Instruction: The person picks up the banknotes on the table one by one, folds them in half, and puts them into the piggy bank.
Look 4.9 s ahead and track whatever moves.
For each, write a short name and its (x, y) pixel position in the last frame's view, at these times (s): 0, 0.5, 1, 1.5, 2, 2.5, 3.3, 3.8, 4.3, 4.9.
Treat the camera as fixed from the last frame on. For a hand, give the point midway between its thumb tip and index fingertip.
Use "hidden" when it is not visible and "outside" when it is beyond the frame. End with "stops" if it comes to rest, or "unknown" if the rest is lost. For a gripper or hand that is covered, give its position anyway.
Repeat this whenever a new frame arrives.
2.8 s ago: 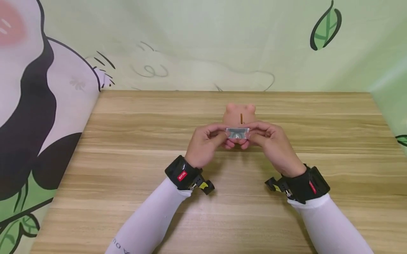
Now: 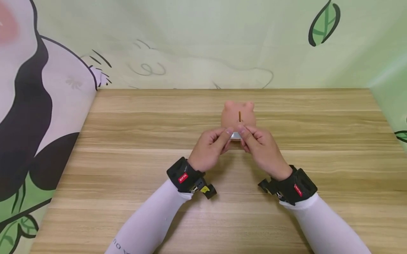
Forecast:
gray-green banknote: (236, 135) (236, 135) (231, 137) (227, 137) (234, 136) (233, 136) (237, 132) (252, 125) (261, 118) (260, 121)
left hand: (225, 138) (223, 138) (232, 142) (226, 141) (226, 138) (223, 138) (223, 138) (227, 131) (236, 132) (237, 135)
right hand: (236, 136) (238, 136) (235, 138) (230, 140) (235, 138) (236, 138) (240, 135) (252, 125) (260, 121) (256, 119)

